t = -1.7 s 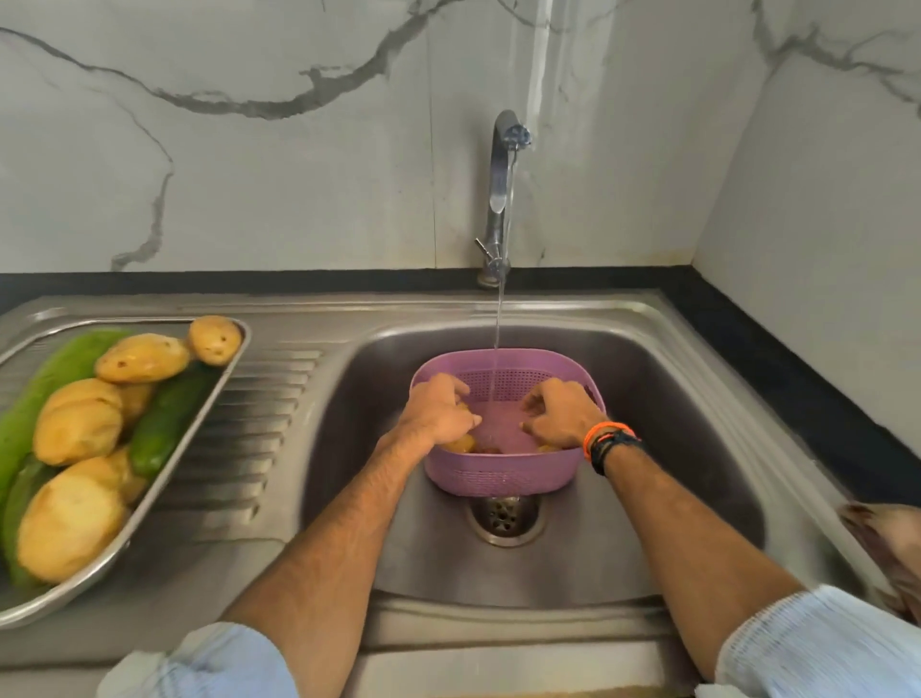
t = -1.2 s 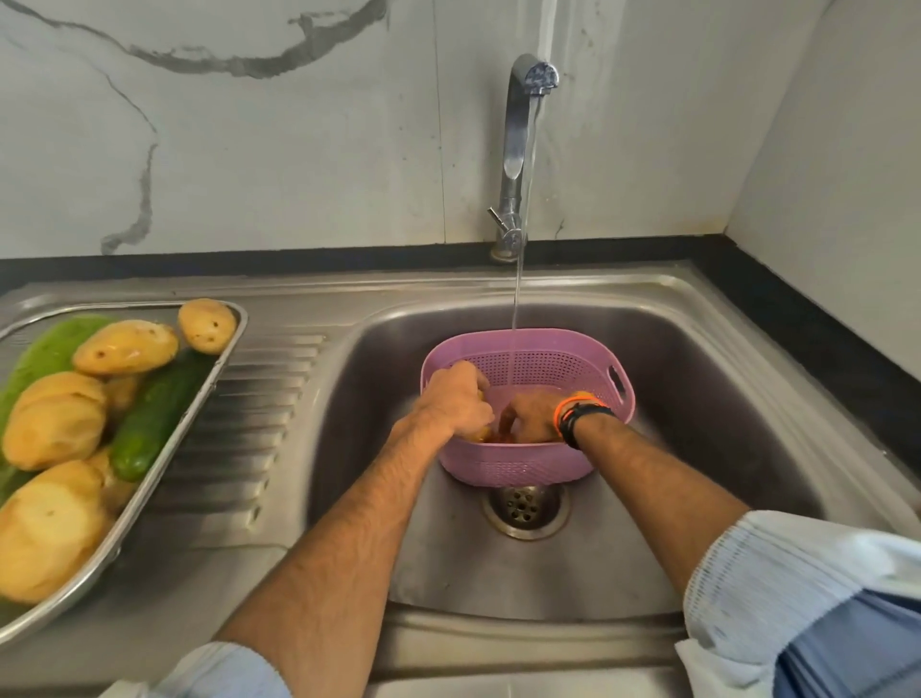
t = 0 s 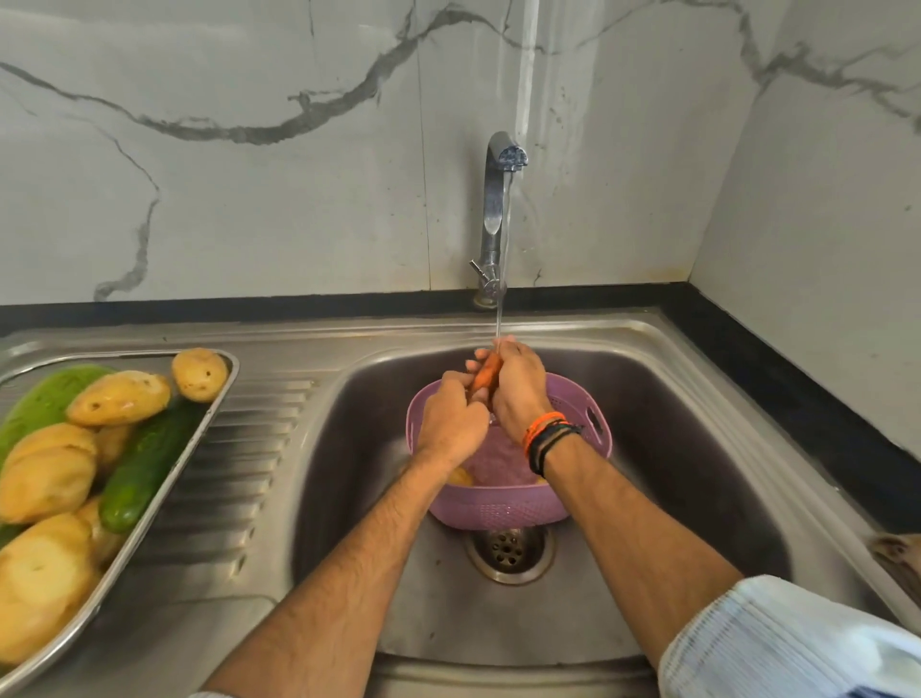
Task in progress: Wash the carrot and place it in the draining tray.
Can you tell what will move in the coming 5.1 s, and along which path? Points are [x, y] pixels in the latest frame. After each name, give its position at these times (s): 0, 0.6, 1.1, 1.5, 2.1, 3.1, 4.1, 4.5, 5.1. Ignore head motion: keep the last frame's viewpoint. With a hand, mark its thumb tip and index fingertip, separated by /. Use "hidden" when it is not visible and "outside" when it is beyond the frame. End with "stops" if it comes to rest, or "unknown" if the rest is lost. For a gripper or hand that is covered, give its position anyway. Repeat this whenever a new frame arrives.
orange carrot: [488, 373] [478, 381] [485, 377] [484, 369] [499, 373] [498, 370] [498, 358] [493, 374] [396, 459]
left hand: [480, 389]/[479, 379] [478, 405]/[476, 385] [492, 393]/[485, 379] [479, 379]/[471, 361] [480, 388]/[466, 373] [460, 308]/[495, 333] [501, 354]/[511, 349] [499, 363]/[510, 353] [414, 459]/[418, 457]
right hand: [502, 340]/[490, 339] [489, 336]/[478, 339] [501, 344]/[499, 337] [508, 357]/[510, 351] [517, 366]/[524, 351] [497, 387]/[507, 366] [506, 372]/[521, 358] [523, 379]/[519, 361] [456, 501]/[456, 466]

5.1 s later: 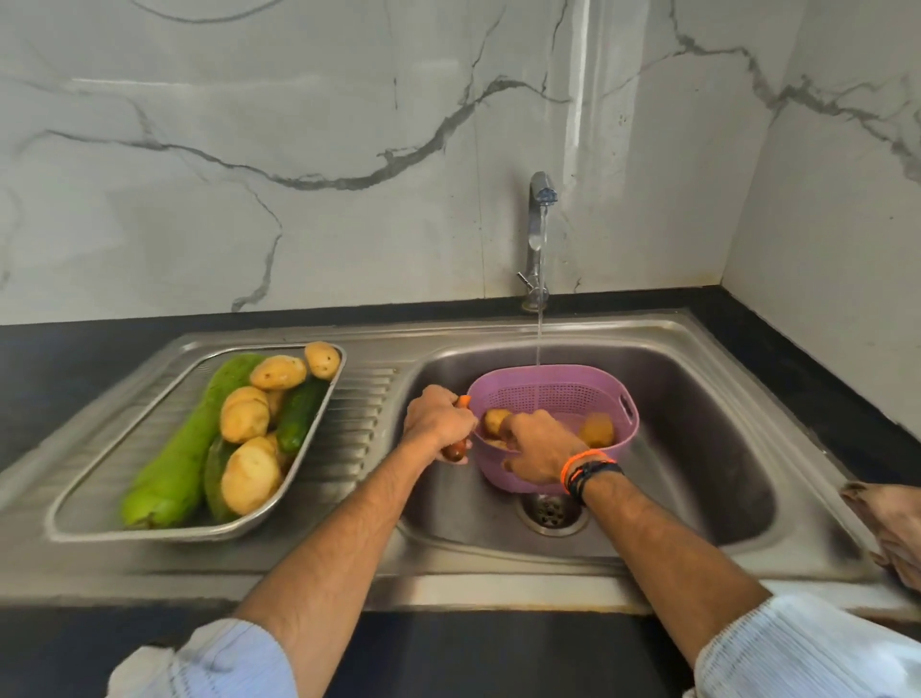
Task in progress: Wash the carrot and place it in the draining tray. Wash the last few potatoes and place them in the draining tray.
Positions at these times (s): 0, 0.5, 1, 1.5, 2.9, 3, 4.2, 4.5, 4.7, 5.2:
orange carrot: [458, 427] [435, 433] [287, 395] [216, 467] [180, 488] [180, 488] hidden hidden hidden hidden
small yellow potato: [587, 450] [587, 450] [587, 450] [587, 450] [587, 450] [587, 450] [535, 374] [535, 371] [543, 366] [533, 365]
left hand: [472, 424]/[475, 421] [448, 430]/[445, 417] [300, 388]/[286, 376] [211, 466]/[193, 444] [533, 408]/[522, 396] [534, 415]/[524, 403] [533, 375]/[531, 357] [530, 366]/[530, 360] [537, 363]/[537, 355] [526, 362]/[523, 351]
right hand: [505, 459]/[504, 434] [494, 472]/[494, 443] [356, 442]/[360, 421] [289, 450]/[289, 424] [575, 413]/[573, 405] [571, 421]/[568, 410] [542, 357]/[536, 364] [541, 401]/[532, 349] [541, 386]/[542, 338] [524, 386]/[532, 339]

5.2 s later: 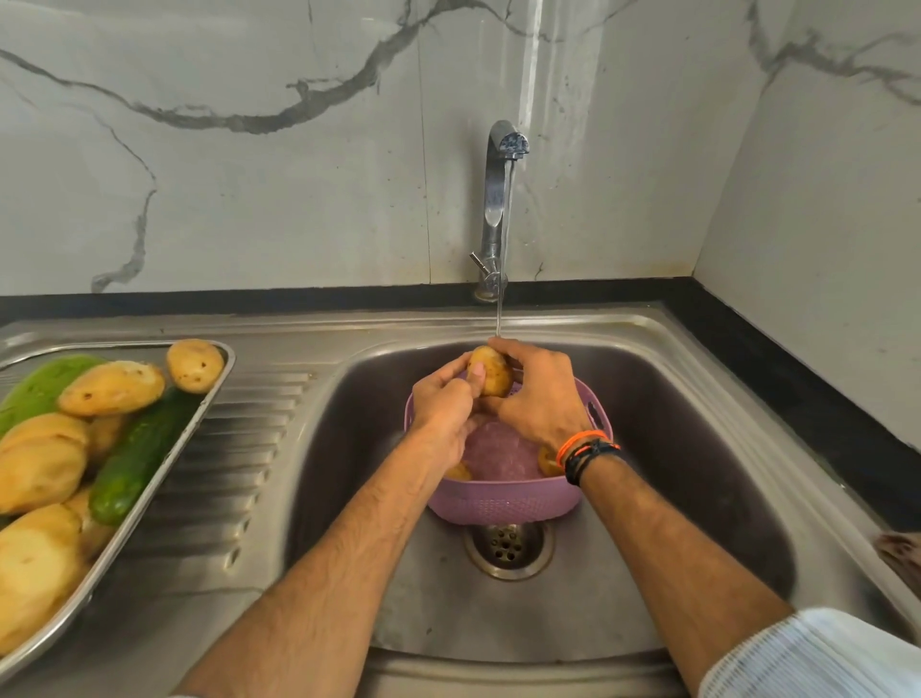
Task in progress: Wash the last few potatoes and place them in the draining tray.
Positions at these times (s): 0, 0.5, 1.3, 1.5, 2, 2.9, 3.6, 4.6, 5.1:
left hand: [483, 368]/[479, 352] [487, 366]/[486, 350] [491, 359]/[497, 347] [497, 372]/[490, 352] [495, 370]/[476, 346] [496, 365]/[479, 344] [491, 360]/[488, 352] [497, 364]/[479, 339] [492, 367]/[491, 342]
right hand: [480, 398]/[489, 338] [478, 394]/[492, 340] [478, 382]/[497, 333] [481, 389]/[493, 335] [480, 387]/[479, 360] [483, 387]/[475, 358] [482, 382]/[495, 339] [484, 383]/[482, 362] [488, 383]/[495, 336]

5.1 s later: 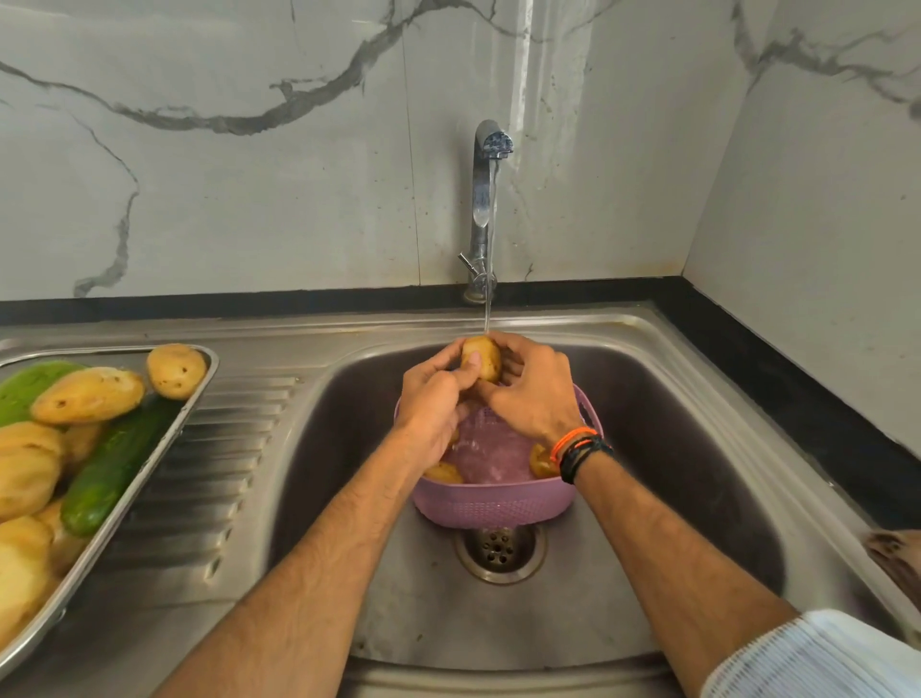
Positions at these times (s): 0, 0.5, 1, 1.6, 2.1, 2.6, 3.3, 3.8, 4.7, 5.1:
left hand: [481, 369]/[480, 344] [485, 380]/[472, 350] [489, 374]/[475, 335] [467, 367]/[465, 351] [473, 371]/[471, 353] [477, 372]/[473, 353] [473, 363]/[462, 367] [470, 364]/[471, 354] stops

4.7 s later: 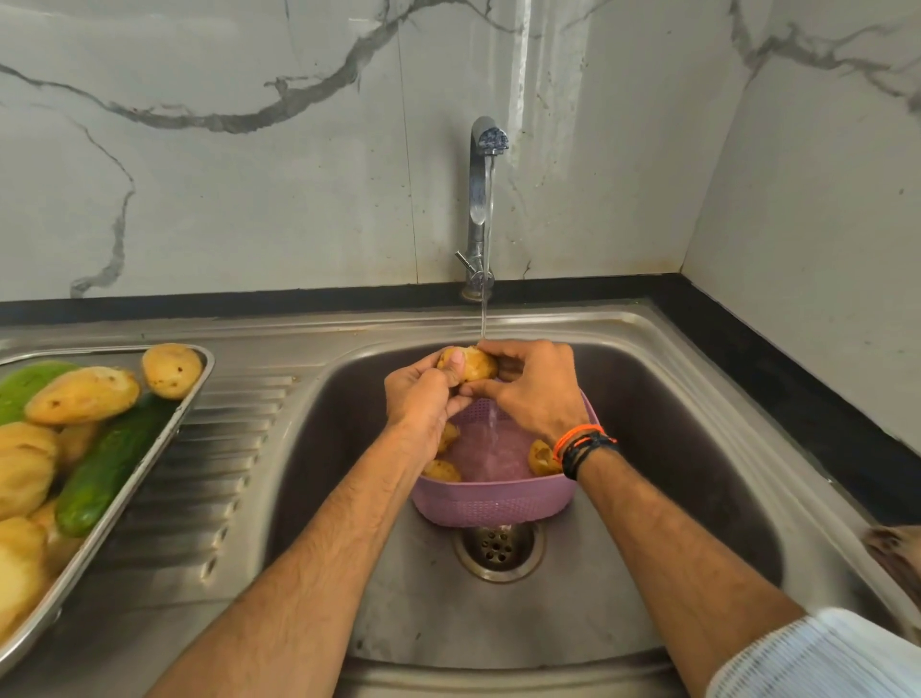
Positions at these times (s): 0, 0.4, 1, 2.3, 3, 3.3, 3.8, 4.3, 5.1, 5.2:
left hand: [462, 360]/[463, 352] [466, 355]/[465, 352] [473, 373]/[473, 348] [470, 370]/[459, 344] [465, 383]/[461, 337] [484, 376]/[472, 344] [479, 381]/[473, 347] [471, 372]/[461, 346] [465, 356]/[476, 356] [471, 357]/[481, 359]

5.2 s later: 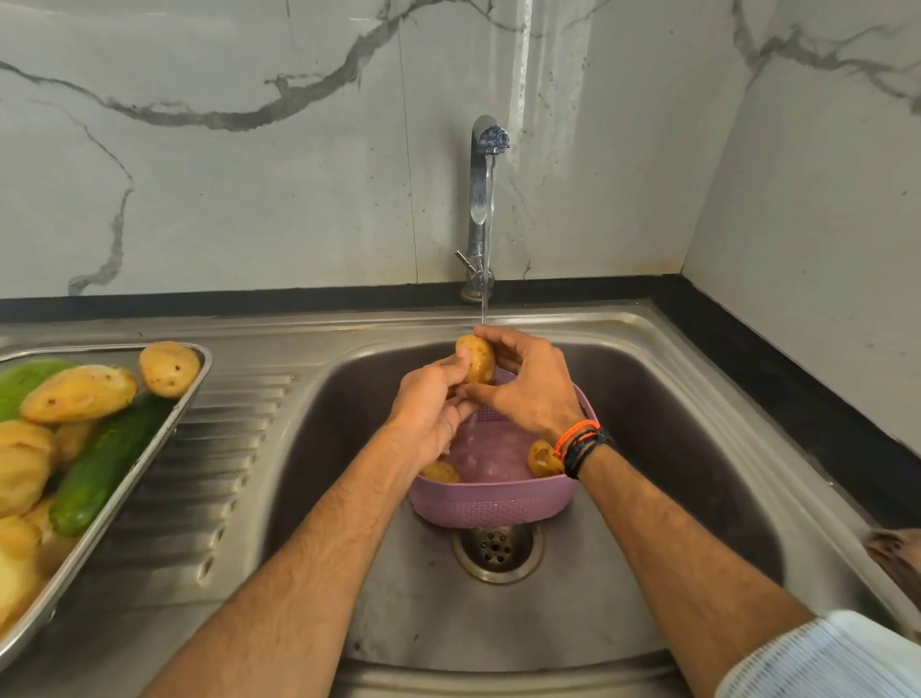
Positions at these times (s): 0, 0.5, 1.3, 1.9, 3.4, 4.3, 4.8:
left hand: [471, 357]/[481, 359] [467, 362]/[461, 343] [469, 372]/[466, 342] [473, 369]/[469, 342] [477, 375]/[470, 349] [470, 365]/[458, 340] [483, 382]/[471, 343]

